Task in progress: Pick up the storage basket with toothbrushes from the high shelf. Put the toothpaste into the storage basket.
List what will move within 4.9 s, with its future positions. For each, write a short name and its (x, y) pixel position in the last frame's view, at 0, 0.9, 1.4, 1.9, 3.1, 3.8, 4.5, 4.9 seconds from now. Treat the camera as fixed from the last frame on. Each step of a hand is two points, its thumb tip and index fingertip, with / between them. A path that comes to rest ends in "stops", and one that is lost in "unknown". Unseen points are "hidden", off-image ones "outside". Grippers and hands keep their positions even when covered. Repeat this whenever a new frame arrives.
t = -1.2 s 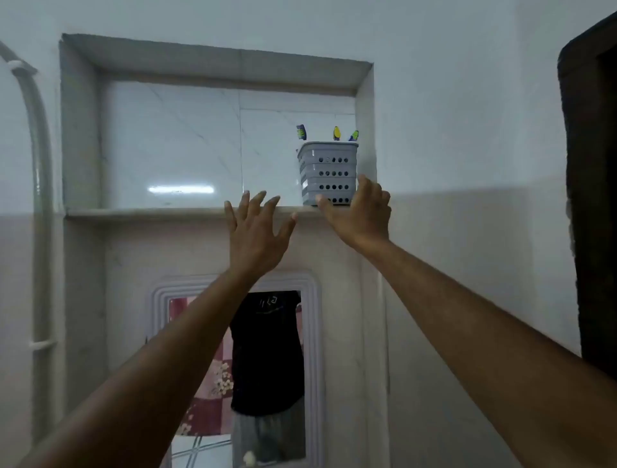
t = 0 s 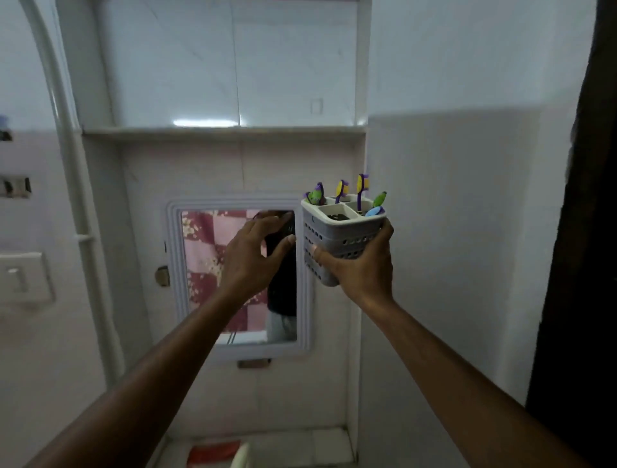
grey perforated basket with toothbrushes: (342, 239) (288, 451) outside outside outside outside outside outside
red toothpaste tube: (213, 453) (213, 453) (213, 453) (213, 453) (217, 447) (220, 456) (256, 425) (279, 467)
small purple and red toothpaste tube with white cap: hidden outside outside (214, 419) (295, 446) (289, 445) (296, 449) (297, 451)
left hand: (292, 238)/(279, 220) (229, 461)/(224, 451) outside (227, 423)/(221, 416) (213, 455)/(214, 448) outside/(210, 443) (256, 418)/(255, 406) (278, 446)/(285, 430)
right hand: (311, 250)/(373, 215) (268, 467)/(313, 430) outside outside outside outside outside outside

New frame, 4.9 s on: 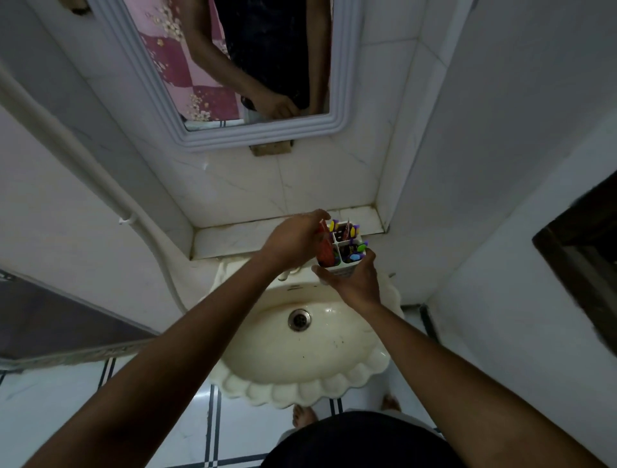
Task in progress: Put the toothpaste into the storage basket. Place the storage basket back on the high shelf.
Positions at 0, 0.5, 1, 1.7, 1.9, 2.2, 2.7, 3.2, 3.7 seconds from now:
grey perforated basket with toothbrushes: (341, 249) (342, 249) (339, 249) (363, 196) (384, 142) outside hidden hidden hidden
red toothpaste tube: (325, 246) (327, 252) (328, 248) (350, 163) (367, 91) outside hidden hidden hidden
small purple and red toothpaste tube with white cap: (344, 232) (345, 232) (345, 231) (377, 156) (410, 80) outside hidden hidden hidden
left hand: (322, 230)/(327, 214) (323, 237)/(324, 220) (327, 227)/(320, 212) (311, 170)/(296, 154) (321, 106)/(299, 85) outside unknown
right hand: (314, 269)/(357, 250) (315, 268)/(357, 250) (313, 272)/(362, 244) (336, 195)/(388, 172) (354, 132)/(414, 102) outside unknown

